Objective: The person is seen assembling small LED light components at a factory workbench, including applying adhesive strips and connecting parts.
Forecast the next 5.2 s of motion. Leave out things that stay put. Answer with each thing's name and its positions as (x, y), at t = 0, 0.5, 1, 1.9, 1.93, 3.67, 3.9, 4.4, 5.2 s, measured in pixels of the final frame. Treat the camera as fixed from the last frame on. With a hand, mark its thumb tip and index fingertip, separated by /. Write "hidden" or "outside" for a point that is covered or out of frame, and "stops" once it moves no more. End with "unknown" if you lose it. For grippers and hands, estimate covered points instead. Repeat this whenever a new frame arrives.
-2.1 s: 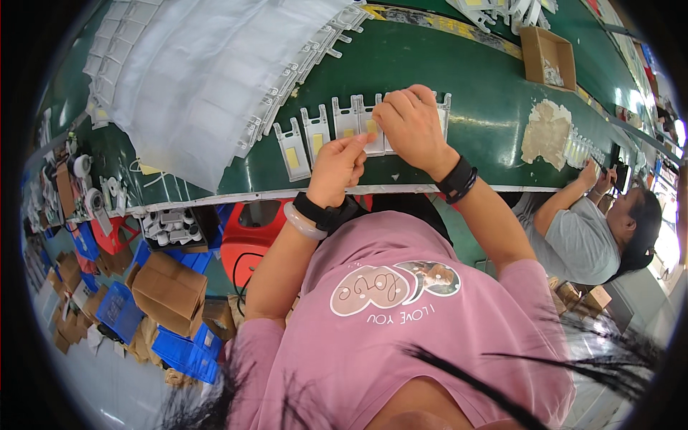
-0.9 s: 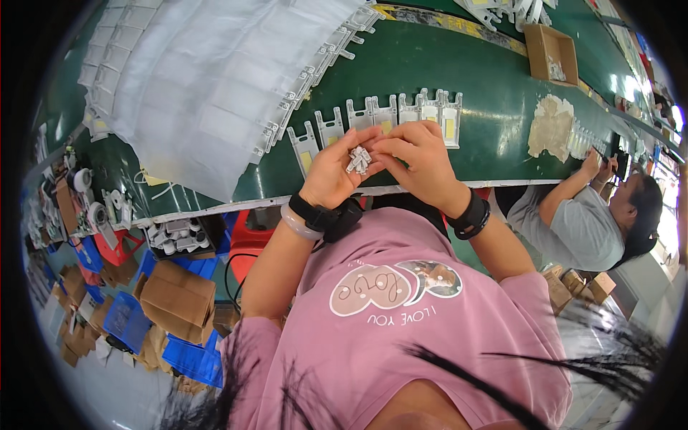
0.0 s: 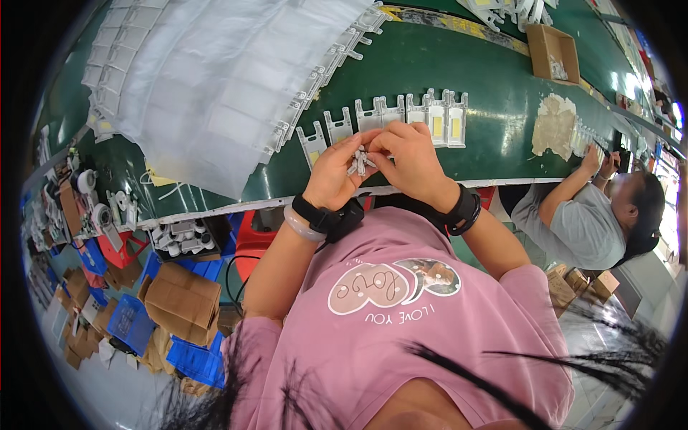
LED panel with yellow strip: (340, 131) (340, 131) (340, 131) (340, 131) (340, 131) (340, 131) (340, 131) (345, 150) (344, 142)
bunch of small white plastic parts: (360, 161) (359, 158) hidden hidden hidden (335, 179) (334, 175) hidden hidden
left hand: (354, 135)/(380, 133) (352, 132)/(377, 132) (363, 143)/(378, 145) (371, 147)/(378, 151) (371, 147)/(378, 151) (341, 160)/(355, 150) (336, 155)/(349, 147) (339, 152)/(348, 143) (338, 151)/(351, 153)
right hand: (375, 157)/(379, 154) (374, 165)/(378, 161) (377, 116)/(378, 115) (388, 147)/(376, 126) (389, 147)/(376, 126) (358, 173)/(356, 168) (350, 166)/(353, 160) (347, 135)/(352, 133) (358, 146)/(349, 135)

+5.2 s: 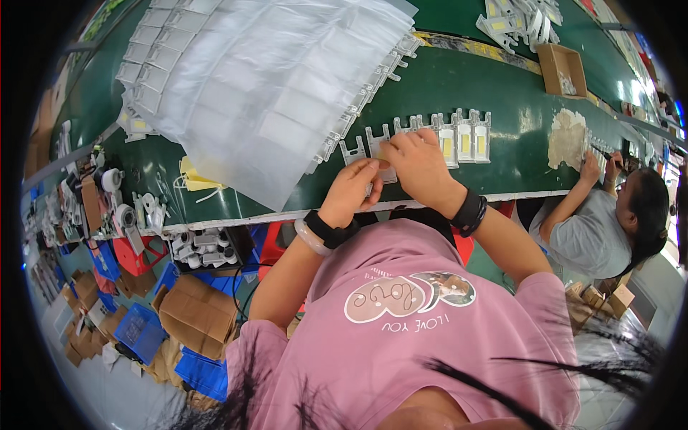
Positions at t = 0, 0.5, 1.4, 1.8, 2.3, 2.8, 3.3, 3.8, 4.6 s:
LED panel with yellow strip: (355, 157) (355, 157) (355, 157) (355, 157) (359, 170) (359, 170) (359, 165) (359, 170) (427, 149)
LED panel with yellow strip: (383, 157) (382, 153) (382, 153) (382, 153) (382, 153) (382, 153) (382, 153) (382, 153) (456, 147)
LED panel with yellow strip: (404, 130) (404, 130) (404, 130) (404, 130) (404, 130) (404, 130) (404, 130) (404, 144) (468, 146)
LED panel with yellow strip: (424, 128) (424, 128) (424, 128) (424, 128) (424, 128) (424, 128) (424, 128) (426, 140) (483, 144)
LED panel with yellow strip: (446, 145) (446, 145) (446, 145) (446, 145) (446, 145) (446, 145) (446, 145) (446, 145) (505, 144)
LED panel with yellow strip: (464, 142) (464, 142) (464, 142) (464, 142) (464, 142) (464, 142) (464, 142) (464, 142) (519, 146)
LED panel with yellow strip: (482, 142) (482, 142) (482, 142) (482, 142) (482, 142) (482, 142) (482, 142) (482, 142) (532, 149)
left hand: (377, 165)/(388, 168) (352, 152)/(383, 157) (354, 158)/(373, 168) (371, 186)/(374, 193) (349, 178)/(359, 185) (364, 178)/(349, 189) (359, 179)/(348, 188) (346, 166)/(339, 171) (419, 144)/(409, 144)
right hand: (395, 161)/(387, 150) (385, 190)/(381, 185) (374, 180)/(372, 171) (384, 198)/(385, 192) (367, 164)/(369, 164) (364, 158)/(363, 156) (370, 177)/(365, 164) (402, 176)/(392, 156) (475, 168)/(485, 142)

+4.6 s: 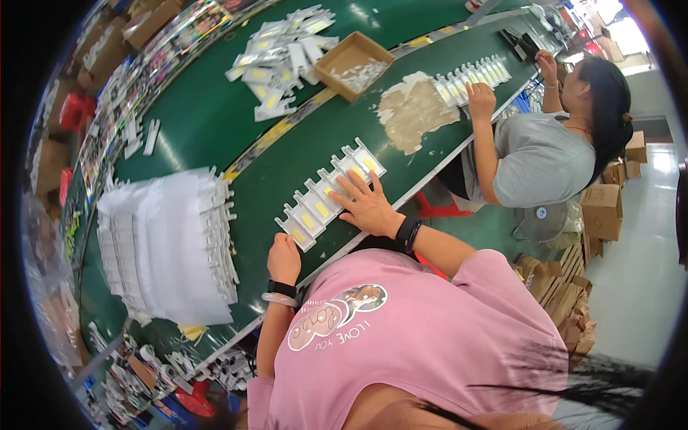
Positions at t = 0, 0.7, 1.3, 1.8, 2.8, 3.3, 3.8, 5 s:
LED panel with yellow strip: (298, 233) (369, 159) (376, 151) stops
LED panel with yellow strip: (308, 220) (384, 144) stops
LED panel with yellow strip: (320, 209) (394, 137) (397, 130) stops
LED panel with yellow strip: (332, 196) (409, 124) stops
LED panel with yellow strip: (344, 183) (420, 116) stops
LED panel with yellow strip: (357, 172) (430, 110) stops
LED panel with yellow strip: (370, 163) (442, 106) stops
blank white lamp housing: hidden hidden hidden hidden hidden hidden (131, 275) (126, 304)
blank white lamp housing: hidden hidden hidden hidden hidden hidden (102, 292) (99, 333)
blank white lamp housing: hidden hidden hidden hidden hidden hidden (138, 243) (114, 294)
blank white lamp housing: hidden hidden hidden hidden hidden hidden (123, 225) (115, 261)
blank white lamp housing: hidden hidden hidden hidden hidden hidden (131, 200) (123, 233)
left hand: (289, 236)/(287, 238) (362, 162)/(356, 165) (312, 73)/(331, 77) (310, 117)/(315, 117) (189, 305)/(180, 306) (143, 295)/(142, 294) (149, 269)/(143, 273) (137, 287)/(137, 298)
right hand: (343, 217)/(332, 194) (408, 138)/(408, 126) (393, 158)/(387, 151) (386, 175)/(381, 171) (346, 236)/(341, 232) (144, 242)/(141, 233) (149, 232)/(142, 231) (145, 247)/(143, 248)

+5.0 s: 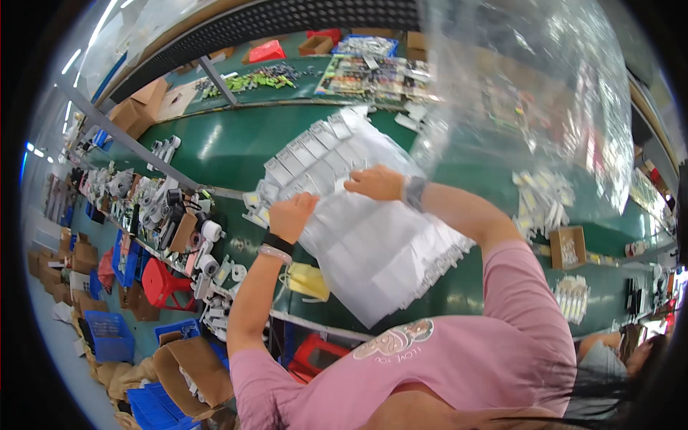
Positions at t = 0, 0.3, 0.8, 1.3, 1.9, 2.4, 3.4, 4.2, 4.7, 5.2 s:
blank white lamp housing: (290, 196) (343, 245) (439, 293) (445, 291) (440, 294) (445, 296) (464, 303) stops
blank white lamp housing: (304, 189) (387, 255) (480, 302) (489, 304) stops
blank white lamp housing: (315, 183) (394, 249) (489, 305) (504, 309) stops
blank white lamp housing: (328, 175) (423, 244) (506, 308) (513, 309) stops
blank white lamp housing: (341, 167) (423, 215) (512, 304) (515, 309) stops
blank white lamp housing: (354, 158) (444, 211) (529, 306) (534, 309) (533, 310) (537, 307) (539, 307) (533, 308) stops
blank white lamp housing: hidden hidden (410, 221) (410, 221) (410, 221) (410, 221) (410, 222) (452, 305) stops
translucent white plastic sheet: (376, 242) (376, 242) (376, 242) (376, 242) (376, 242) (376, 242) (376, 242) (376, 242) (360, 224) (368, 208)
left hand: (316, 203)/(305, 208) (387, 268)/(377, 269) (476, 323)/(471, 319) (465, 325)/(474, 310) (454, 313)/(449, 295) (455, 312)/(456, 295) (423, 253)/(423, 249) (330, 229)/(323, 225) (294, 167)/(286, 161) (322, 160)/(321, 151)
right hand: (358, 191)/(354, 188) (439, 226)/(438, 220) (496, 321)/(495, 318) (501, 330)/(503, 316) (491, 333)/(497, 315) (500, 328)/(512, 310) (505, 325)/(518, 309) (507, 325)/(520, 307) (510, 339)/(525, 320) (503, 360)/(516, 347)

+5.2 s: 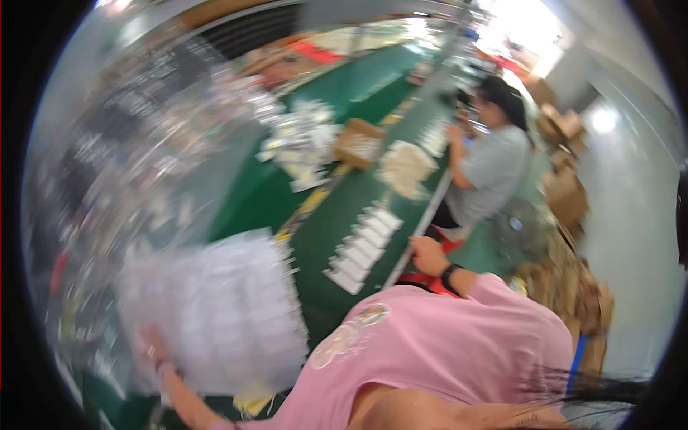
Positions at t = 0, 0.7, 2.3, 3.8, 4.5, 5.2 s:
blank white lamp housing: (364, 248) (364, 248) (373, 223) (380, 218) stops
blank white lamp housing: (387, 219) (387, 219) (400, 186) (398, 195) stops
translucent white plastic sheet: (215, 312) (214, 331) (269, 261) (133, 367) (136, 353) (213, 333)
left hand: (156, 330)/(148, 325) (132, 363)/(125, 362) (394, 233)/(389, 220) (179, 388)/(161, 386) (196, 379)/(184, 371) (139, 336)/(138, 334)
right hand: (418, 256)/(413, 239) (420, 265)/(413, 251) (405, 201)/(398, 193) (335, 265)/(324, 260) (290, 323)/(273, 325) (281, 348)/(263, 341)

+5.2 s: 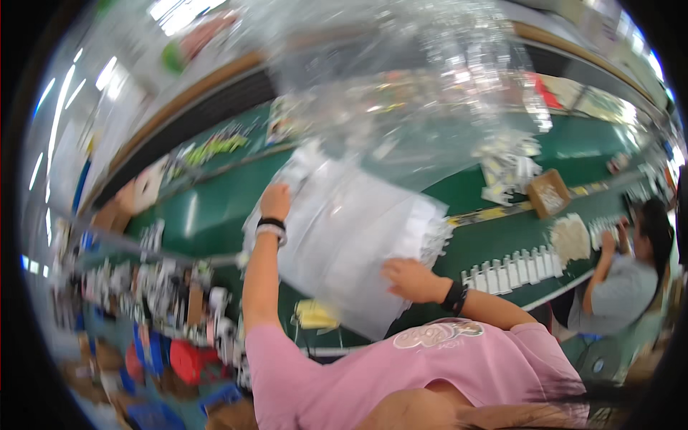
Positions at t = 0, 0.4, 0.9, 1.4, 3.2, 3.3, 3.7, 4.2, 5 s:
blank white lamp housing: hidden hidden hidden (428, 283) (442, 303) (442, 303) (442, 303) (442, 303) hidden
translucent white plastic sheet: (344, 242) (339, 232) (372, 240) (372, 240) (254, 316) (261, 304) (256, 302) (264, 327) (376, 296)
left hand: (286, 195)/(284, 194) (290, 184)/(285, 181) (306, 203)/(303, 197) (443, 303)/(444, 299) (244, 253)/(247, 250) (317, 315)/(318, 310) (233, 248)/(235, 244) (234, 277)/(234, 273) (406, 315)/(381, 287)
right hand: (388, 292)/(381, 276) (381, 289)/(378, 276) (429, 306)/(427, 296) (484, 326)/(481, 317) (465, 312)/(462, 308) (467, 312)/(464, 308) (464, 312)/(462, 308) (451, 307)/(441, 298) (453, 290)/(430, 293)

